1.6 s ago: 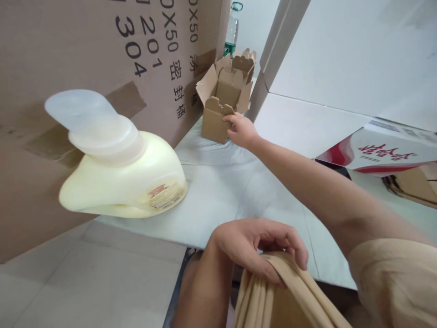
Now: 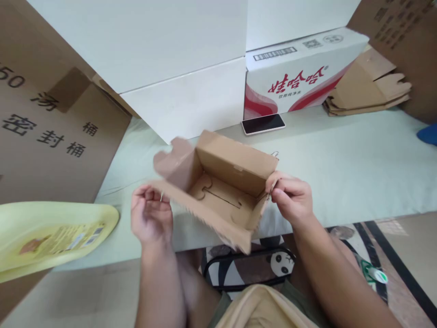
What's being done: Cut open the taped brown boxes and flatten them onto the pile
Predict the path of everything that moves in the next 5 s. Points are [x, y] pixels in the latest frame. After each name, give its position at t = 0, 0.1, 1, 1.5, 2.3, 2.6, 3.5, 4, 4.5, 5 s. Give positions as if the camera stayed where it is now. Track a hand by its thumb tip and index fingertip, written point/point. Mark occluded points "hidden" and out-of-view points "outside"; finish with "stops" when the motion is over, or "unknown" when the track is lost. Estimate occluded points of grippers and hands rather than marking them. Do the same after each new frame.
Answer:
small taped brown cardboard box: [218, 190] [210, 208] [213, 206] [205, 195] [223, 188] [210, 193] [198, 220] [195, 227] [207, 222] [203, 223]
white utility knife: [274, 154] [274, 154] [274, 154] [274, 154] [274, 154] [274, 154] [274, 154] [245, 182] [248, 181] [188, 218]
left hand: [138, 200]/[144, 193] [140, 199]/[152, 182] [182, 198]/[175, 179] [159, 193]/[162, 185] [209, 202]/[208, 210] [181, 189]/[182, 177] [182, 201]/[175, 181] [186, 203]/[182, 182] [196, 201]/[194, 182] [203, 204]/[199, 184]
right hand: [270, 188]/[276, 206] [267, 187]/[276, 204] [261, 195]/[251, 192] [257, 178]/[247, 166] [247, 199]/[241, 163] [236, 206]/[227, 188] [249, 187]/[248, 169] [258, 190]/[257, 183] [264, 179]/[258, 178] [232, 211]/[220, 207]

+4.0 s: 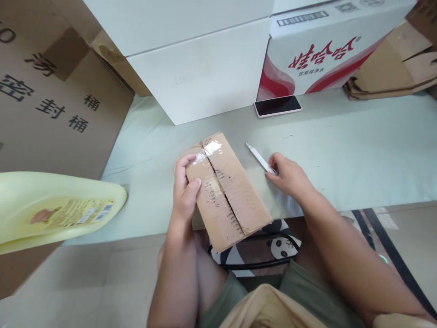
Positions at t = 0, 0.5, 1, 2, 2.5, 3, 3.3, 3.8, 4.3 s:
small taped brown cardboard box: [225, 191] [240, 190] [240, 192] [244, 185] [246, 182] [232, 160] [220, 149] [228, 142] [233, 151]
white utility knife: [262, 159] [287, 142] [231, 170] [281, 148] [271, 129] [271, 129] [271, 129] hidden hidden
left hand: [200, 179]/[194, 158] [211, 177]/[206, 159] [219, 180]/[213, 160] unknown
right hand: [269, 173]/[267, 166] [291, 152]/[282, 151] [255, 184]/[242, 179] [271, 163]/[271, 153] [270, 158]/[272, 161] [294, 147]/[280, 159] [270, 169]/[275, 164] [269, 171]/[265, 161] [269, 162]/[272, 165]

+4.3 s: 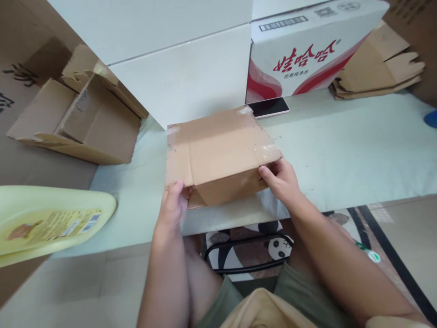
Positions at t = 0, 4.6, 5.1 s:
small taped brown cardboard box: [220, 157] outside [409, 37]
left hand: [182, 176]/[187, 163] [261, 259]/[277, 256] [252, 243]/[263, 234]
right hand: [255, 166]/[260, 169] [435, 143]/[419, 154] [376, 86]/[394, 74]

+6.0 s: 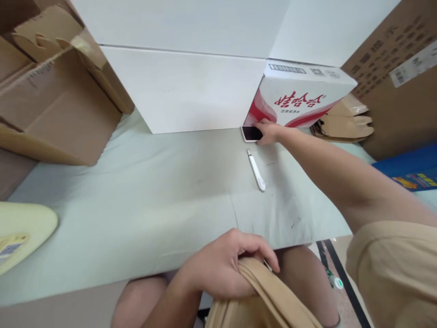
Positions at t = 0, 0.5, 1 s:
left hand: [260, 293]/[275, 282] [245, 307]/[268, 295] [244, 311]/[271, 297]
right hand: [256, 145]/[250, 127] [265, 147]/[260, 130] [263, 146]/[258, 128]

